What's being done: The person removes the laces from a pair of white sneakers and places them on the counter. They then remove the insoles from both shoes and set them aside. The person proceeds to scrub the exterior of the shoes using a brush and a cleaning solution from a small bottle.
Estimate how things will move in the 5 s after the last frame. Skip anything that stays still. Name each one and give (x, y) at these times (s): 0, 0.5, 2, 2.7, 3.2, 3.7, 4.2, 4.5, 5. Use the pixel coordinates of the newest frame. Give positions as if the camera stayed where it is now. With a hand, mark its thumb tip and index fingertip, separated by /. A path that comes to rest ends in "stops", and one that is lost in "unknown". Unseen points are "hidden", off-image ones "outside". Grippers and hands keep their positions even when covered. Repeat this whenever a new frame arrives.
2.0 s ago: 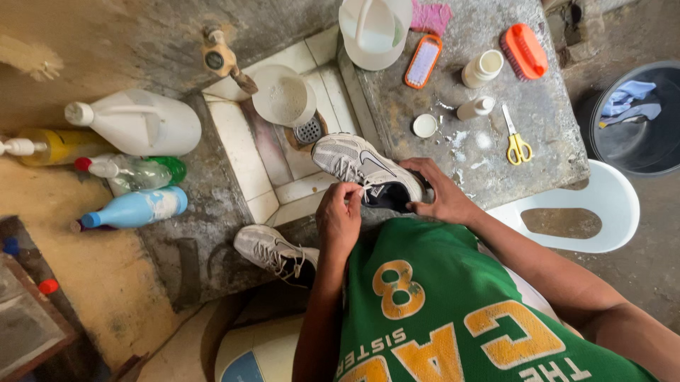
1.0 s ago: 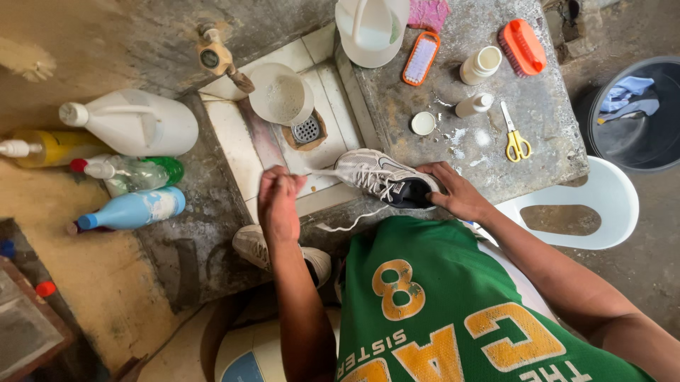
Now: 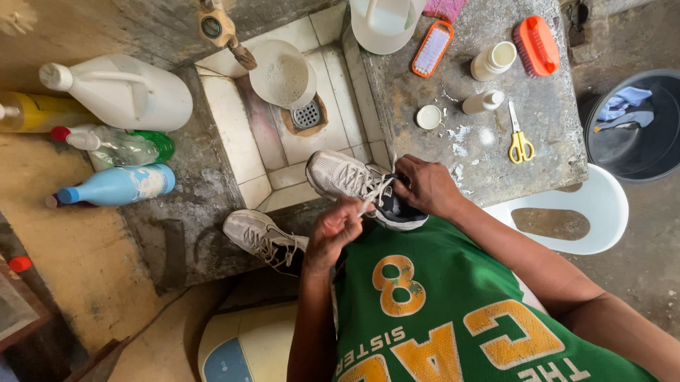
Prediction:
white Nike sneaker: (365, 189) (381, 163) (380, 188) (378, 190) (379, 192) (368, 197) (379, 191) (382, 187) (386, 182)
white shoelace: (371, 191) (371, 161) (381, 195) (380, 195) (387, 190) (375, 205) (377, 197) (372, 194) (374, 182)
left hand: (354, 222)/(361, 211) (332, 200)/(323, 189) (372, 210)/(372, 193) (376, 210)/(374, 194) (377, 209)/(367, 205) (371, 209)/(364, 215) (351, 216)/(359, 224) (302, 221)/(312, 228) (325, 194)/(315, 185)
right hand: (397, 184)/(402, 172) (401, 175)/(407, 167) (421, 190)/(433, 200) (403, 219)/(397, 207) (415, 203)/(423, 174) (394, 207)/(398, 197) (407, 193)/(410, 183) (412, 190)/(411, 178) (407, 193)/(415, 187)

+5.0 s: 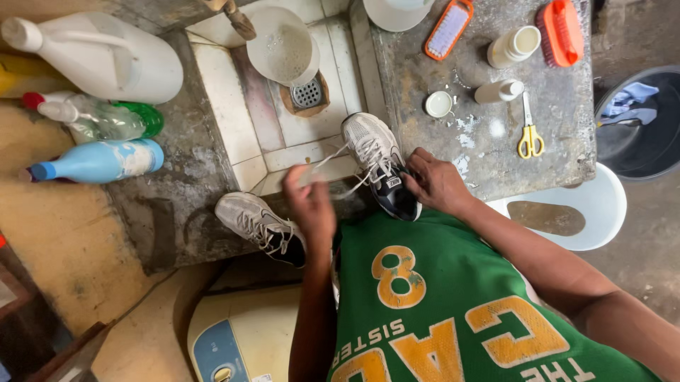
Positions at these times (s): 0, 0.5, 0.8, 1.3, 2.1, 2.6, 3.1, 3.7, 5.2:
white Nike sneaker: (381, 166) (377, 176) (364, 172) (368, 163) (373, 177) (370, 176) (369, 166) (372, 171) (366, 161)
white shoelace: (369, 166) (376, 177) (361, 176) (367, 163) (380, 173) (381, 191) (370, 172) (358, 193) (348, 166)
left hand: (318, 177)/(306, 167) (379, 196)/(366, 196) (345, 175)/(347, 196) (389, 184)/(390, 173) (374, 204)/(359, 169) (364, 209)/(359, 170) (353, 212)/(359, 182) (346, 194)/(337, 184) (345, 185)/(345, 169)
right hand: (403, 177)/(411, 172) (406, 191)/(404, 168) (401, 193)/(401, 170) (399, 208)/(384, 171) (446, 139)/(426, 155) (402, 175)/(396, 161) (401, 163)/(371, 164) (387, 189)/(375, 170) (383, 160)/(379, 161)

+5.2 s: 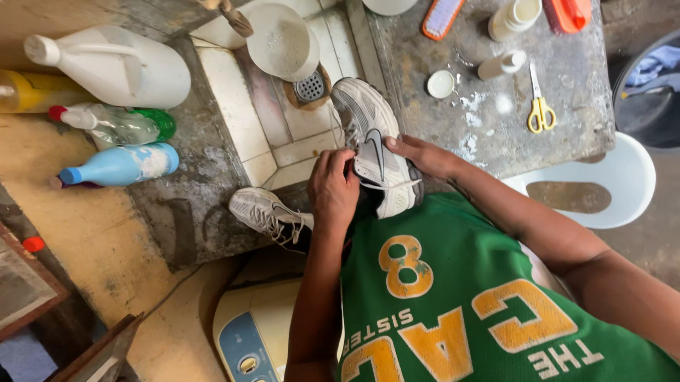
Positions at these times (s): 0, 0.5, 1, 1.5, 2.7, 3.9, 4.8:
white Nike sneaker: (375, 146) (377, 161) (374, 176) (379, 155) (363, 160) (374, 138) (380, 162)
white shoelace: (354, 149) (357, 166) (355, 192) (350, 179) (340, 158) (356, 138) (352, 165)
left hand: (352, 169)/(350, 152) (358, 183)/(352, 169) (340, 213)/(344, 198) (329, 210)/(324, 192) (350, 178)/(340, 167) (359, 150)/(353, 144) (201, 194)/(224, 185)
right hand: (391, 144)/(390, 147) (398, 193)/(382, 166) (401, 196)/(381, 179) (397, 197)/(392, 147) (382, 181)/(373, 153) (410, 131)/(389, 140) (413, 144)/(392, 158)

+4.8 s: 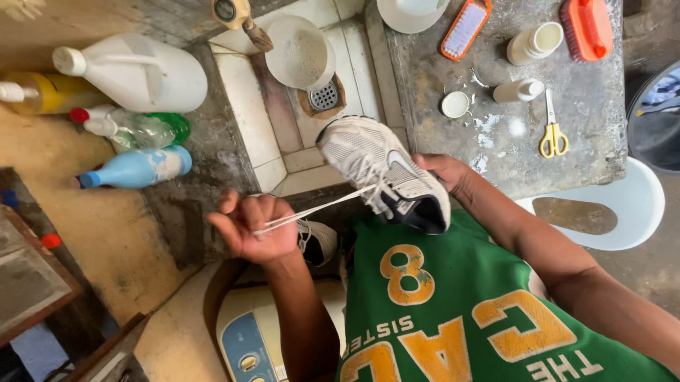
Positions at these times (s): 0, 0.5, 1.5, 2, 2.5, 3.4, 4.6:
white Nike sneaker: (384, 173) (384, 162) (360, 161) (382, 152) (381, 142) (367, 178) (365, 138)
white shoelace: (356, 190) (359, 171) (340, 170) (342, 177) (365, 155) (341, 194) (375, 183)
left hand: (207, 224)/(229, 215) (245, 204)/(261, 202) (346, 174)/(334, 173) (314, 202)/(309, 196) (379, 241)/(383, 226) (344, 202)/(326, 191) (412, 229)/(396, 186)
right hand: (417, 156)/(396, 169) (416, 151)/(398, 159) (377, 166)/(366, 142) (396, 154)/(382, 137) (410, 131)/(391, 140) (386, 174)/(367, 154) (398, 140)/(383, 143)

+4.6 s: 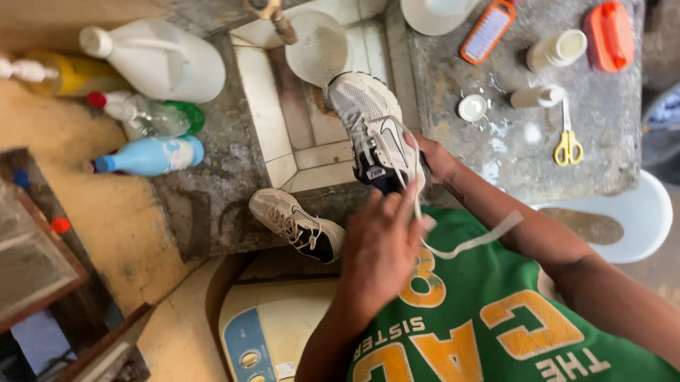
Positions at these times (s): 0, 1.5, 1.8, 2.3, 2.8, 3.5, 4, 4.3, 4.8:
white Nike sneaker: (376, 132) (369, 167) (378, 165) (380, 161) (382, 157) (374, 158) (371, 151) (364, 133) (370, 111)
white shoelace: (393, 170) (380, 172) (376, 162) (375, 158) (382, 164) (358, 174) (324, 165) (322, 166) (342, 169)
left hand: (428, 218)/(415, 174) (343, 169)/(339, 159) (296, 170)/(283, 156) (329, 162)/(323, 162) (335, 163)/(329, 161) (340, 159)/(340, 153) (296, 174)/(286, 166) (282, 191)/(271, 183) (344, 228)/(352, 229)
right hand: (409, 136)/(393, 139) (400, 158)/(391, 150) (410, 166)/(400, 150) (411, 161)/(399, 151) (415, 158)/(403, 143) (394, 166)/(388, 132) (386, 172)/(388, 130) (382, 164)/(388, 118) (380, 149)/(397, 104)

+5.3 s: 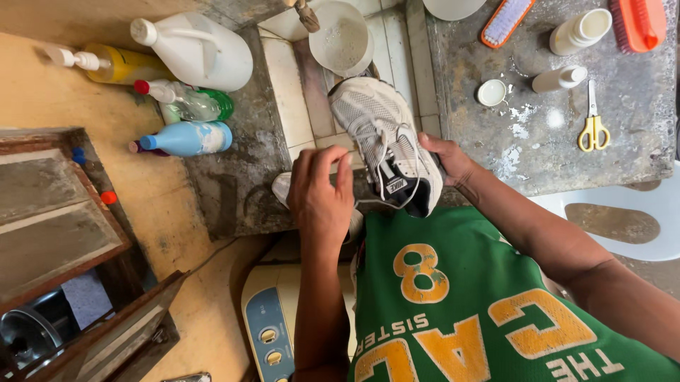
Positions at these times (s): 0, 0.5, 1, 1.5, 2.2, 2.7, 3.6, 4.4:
white Nike sneaker: (387, 144) (388, 156) (420, 152) (403, 156) (406, 149) (417, 151) (394, 168) (399, 147)
white shoelace: (380, 154) (372, 152) (322, 167) (395, 137) (365, 144) (315, 152) (354, 156) (384, 154)
left hand: (351, 156)/(344, 149) (326, 146)/(320, 150) (163, 210)/(161, 214) (392, 152)/(380, 140) (342, 147)/(333, 146) (302, 154)/(302, 171) (377, 152)/(370, 142) (393, 149)/(385, 143)
right hand: (423, 136)/(398, 145) (426, 147)/(396, 152) (463, 145)/(436, 151) (437, 153)/(412, 149) (447, 153)/(416, 144) (456, 155)/(421, 149) (425, 162)/(402, 152) (400, 180)/(419, 113)

